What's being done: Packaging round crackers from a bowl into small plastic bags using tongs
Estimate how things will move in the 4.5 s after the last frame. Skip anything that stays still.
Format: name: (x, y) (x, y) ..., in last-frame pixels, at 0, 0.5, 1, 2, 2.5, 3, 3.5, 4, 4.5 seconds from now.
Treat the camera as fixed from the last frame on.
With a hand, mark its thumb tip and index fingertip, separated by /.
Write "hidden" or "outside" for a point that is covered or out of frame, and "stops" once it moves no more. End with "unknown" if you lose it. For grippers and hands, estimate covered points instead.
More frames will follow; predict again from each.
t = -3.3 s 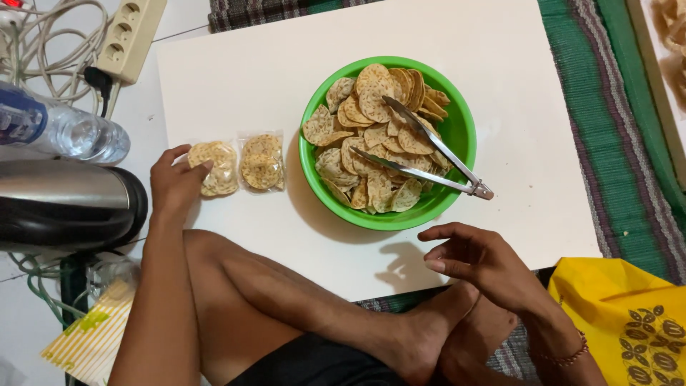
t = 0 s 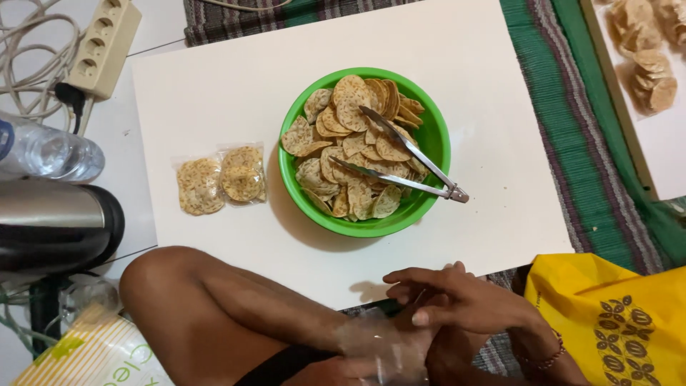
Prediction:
metal tongs: (413, 165) (413, 165) (413, 165) (413, 165) (413, 165) (413, 165) (413, 165) (403, 172) (448, 148)
clear plastic bag: hidden (401, 343) (376, 295) (404, 334) (368, 301) (354, 296) (346, 291) (343, 285) (346, 282)
right hand: (418, 321)/(390, 281) (408, 315)/(396, 305) (428, 272)/(421, 261) (436, 329)/(431, 335) (421, 292)/(404, 241) (400, 295)/(381, 257) (425, 227)/(440, 175) (409, 199)/(422, 160) (456, 169)/(469, 163)

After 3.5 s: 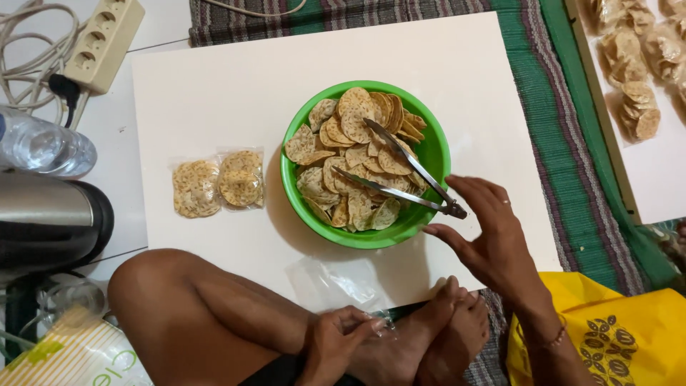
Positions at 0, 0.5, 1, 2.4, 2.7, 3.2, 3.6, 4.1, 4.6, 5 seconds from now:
metal tongs: (407, 178) (407, 179) (450, 158) (452, 191) (451, 194) (439, 201) (440, 204) (439, 276) stops
clear plastic bag: (341, 295) (338, 289) (341, 286) (337, 284) (336, 280) (337, 282) (332, 286) (312, 214) stops
round speckled cracker: hidden hidden hidden (389, 159) (389, 159) (389, 159) (388, 164) (382, 248) (384, 252) (385, 256)
left hand: (378, 328)/(376, 327) (380, 325)/(381, 320) (383, 326)/(380, 319) (377, 315)/(372, 301) (380, 317)/(372, 313) (379, 320)/(373, 316) (366, 314)/(365, 307) (326, 224)/(329, 223) (336, 226)/(339, 226) (338, 226)/(343, 226)
right hand: (426, 234)/(443, 183) (410, 206)/(425, 168) (457, 179)/(468, 173) (475, 210)/(476, 230) (478, 212)/(470, 227) (466, 225)/(457, 222) (468, 228)/(457, 225) (460, 286)/(445, 274) (457, 291)/(444, 277) (457, 291)/(442, 277)

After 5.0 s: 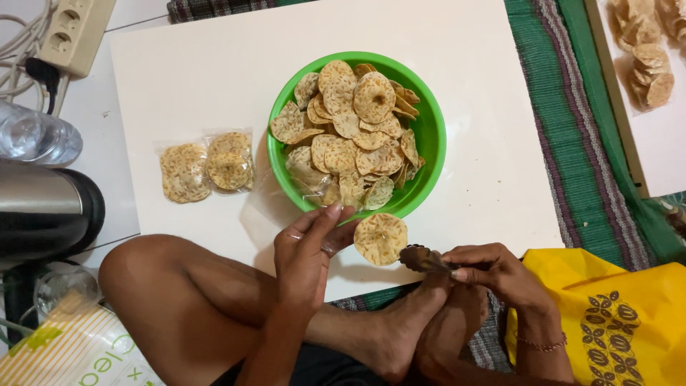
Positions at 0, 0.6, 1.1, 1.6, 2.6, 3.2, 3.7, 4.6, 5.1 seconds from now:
metal tongs: (437, 264) (431, 262) (439, 260) (433, 261) (444, 257) (445, 256) (434, 260) (413, 262) (410, 260)
clear plastic bag: (309, 193) (319, 199) (313, 196) (323, 200) (315, 206) (318, 206) (326, 206) (359, 216) (364, 222)
round speckled cracker: (381, 239) (372, 236) (382, 230) (377, 233) (390, 227) (392, 224) (378, 233) (359, 230) (355, 224)
left hand: (333, 209)/(339, 209) (338, 213)/(346, 213) (345, 218)/(336, 212) (352, 222)/(346, 218) (332, 215)/(335, 214) (340, 217)/(342, 219) (347, 220)/(350, 219) (400, 293)/(403, 271) (370, 240)/(379, 225)
right hand: (456, 275)/(441, 261) (451, 273)/(438, 257) (458, 274)/(446, 257) (453, 275)/(440, 257) (463, 272)/(451, 256) (464, 270)/(452, 253) (455, 274)/(442, 258) (437, 276)/(423, 260) (431, 276)/(417, 260)

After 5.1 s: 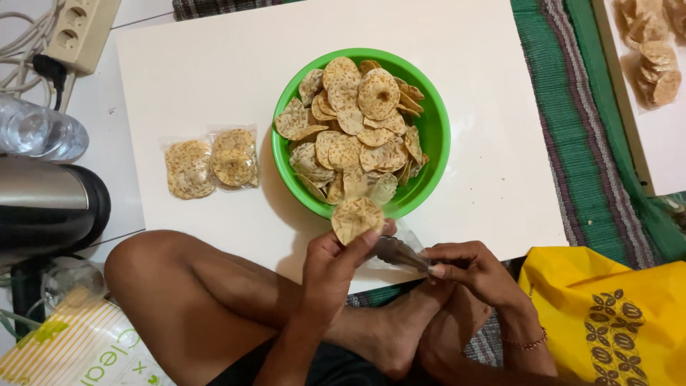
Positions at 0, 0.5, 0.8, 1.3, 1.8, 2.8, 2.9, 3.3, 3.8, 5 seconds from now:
metal tongs: (413, 258) (407, 256) (409, 252) (406, 254) (401, 253) (466, 197) (468, 192) (447, 195) (472, 156) (437, 192)
clear plastic bag: (367, 220) (364, 215) (367, 215) (366, 220) (364, 220) (284, 210) (283, 212) (287, 218) (281, 218) (289, 220)
round speckled cracker: (357, 221) (353, 213) (358, 215) (353, 220) (343, 219) (244, 206) (245, 209) (250, 215) (244, 215) (251, 216)
round speckled cracker: hidden hidden hidden hidden hidden hidden hidden hidden (408, 114) (369, 169)
left hand: (372, 238)/(382, 223) (362, 230)/(377, 217) (368, 236)/(381, 225) (352, 224)/(369, 207) (356, 216)/(353, 205) (263, 210)/(275, 201) (263, 213)/(274, 205) (275, 218)/(277, 211) (268, 218)/(273, 214) (273, 222)/(277, 217)
right hand: (434, 274)/(420, 258) (433, 276)/(419, 256) (433, 270)/(421, 254) (428, 273)/(415, 256) (427, 269)/(412, 252) (485, 230)/(491, 200) (494, 225)/(499, 196) (479, 219)/(478, 214) (499, 186)/(502, 170) (471, 213)/(469, 206)

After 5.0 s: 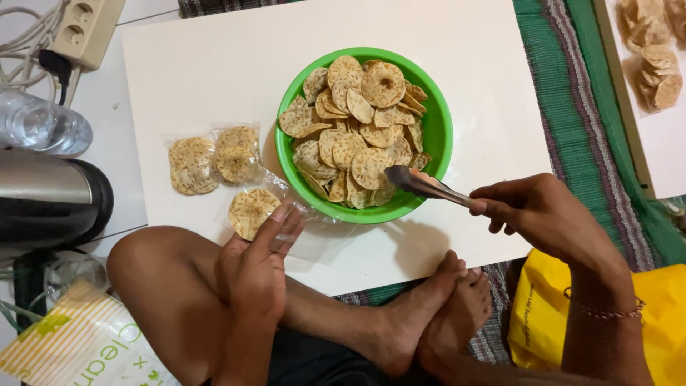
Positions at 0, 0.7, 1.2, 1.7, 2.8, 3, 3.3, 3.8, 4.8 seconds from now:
metal tongs: (439, 190) (448, 212) (454, 261) (463, 263) (419, 246) (410, 246) (404, 246) (403, 239) (403, 250)
clear plastic bag: (292, 218) (297, 213) (301, 226) (311, 224) (343, 211) (344, 210) (353, 214) (361, 214) (366, 218)
round speckled cracker: (254, 213) (259, 200) (264, 197) (270, 197) (311, 202) (313, 202) (324, 217) (336, 224) (341, 224)
round speckled cracker: (372, 167) (384, 178) (390, 240) (398, 243) (357, 222) (347, 220) (347, 215) (348, 207) (355, 207)
left hand: (276, 220)/(279, 215) (271, 208)/(286, 198) (271, 203)/(285, 190) (279, 204)/(290, 192) (327, 211)/(336, 191) (324, 211)/(335, 193) (344, 231)/(348, 215) (361, 241)/(362, 228) (364, 251)/(363, 230)
right hand: (473, 210)/(472, 204) (480, 235)/(470, 222) (481, 273)/(469, 255) (488, 275)/(477, 255) (442, 262)/(432, 245) (431, 262)/(421, 245) (427, 265)/(416, 249) (424, 259)/(414, 246) (425, 269)/(415, 253)

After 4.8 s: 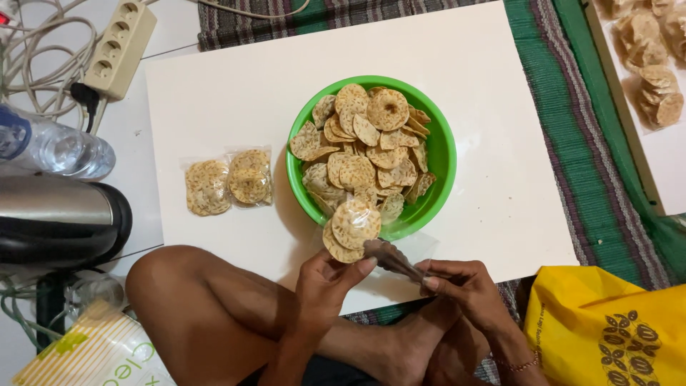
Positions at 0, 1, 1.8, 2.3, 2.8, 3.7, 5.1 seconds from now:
metal tongs: (405, 267) (424, 241) (445, 155) (443, 158) (446, 160) (458, 170) (459, 287)
clear plastic bag: (367, 234) (303, 228) (299, 252) (302, 250) (307, 250) (314, 249) (318, 224)
round speckled cracker: (343, 240) (260, 227) (260, 242) (266, 241) (269, 241) (279, 238) (284, 214)
round speckled cracker: (356, 223) (263, 218) (267, 232) (273, 231) (276, 232) (286, 227) (290, 206)
round speckled cracker: hidden hidden hidden hidden hidden (408, 126) (397, 261)
left hand: (365, 266)/(364, 246) (266, 232)/(270, 209) (269, 243)/(276, 230) (275, 244)/(284, 236) (280, 244)/(286, 237) (290, 242)/(293, 228) (292, 217)/(300, 207)
right hand: (426, 285)/(417, 269) (451, 268)/(445, 245) (470, 177)/(475, 168) (468, 181)/(466, 176) (470, 189)/(472, 180) (482, 197)/(477, 190) (495, 303)/(481, 292)

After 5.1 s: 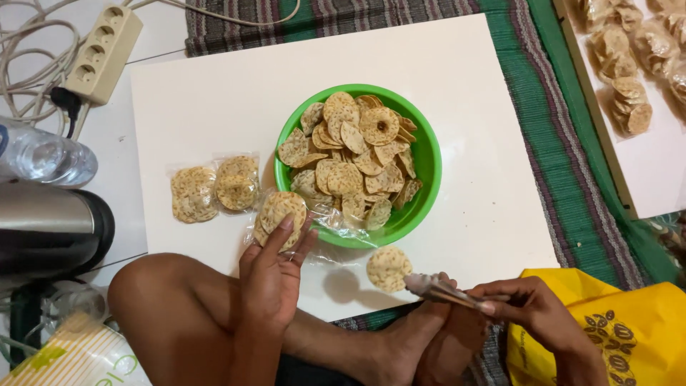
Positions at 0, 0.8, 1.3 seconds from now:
metal tongs: (450, 294) (415, 288) (400, 286)
clear plastic bag: (313, 234) (344, 248) (343, 251)
round speckled cracker: (278, 224) (323, 232) (322, 235)
round speckled cracker: (284, 216) (336, 224) (337, 227)
round speckled cracker: (389, 268) (352, 263) (346, 259)
left hand: (287, 228)/(294, 217) (333, 240)/(336, 221) (346, 254)/(339, 227)
right hand: (486, 309)/(472, 298) (450, 303)/(436, 292) (436, 304)/(423, 292)

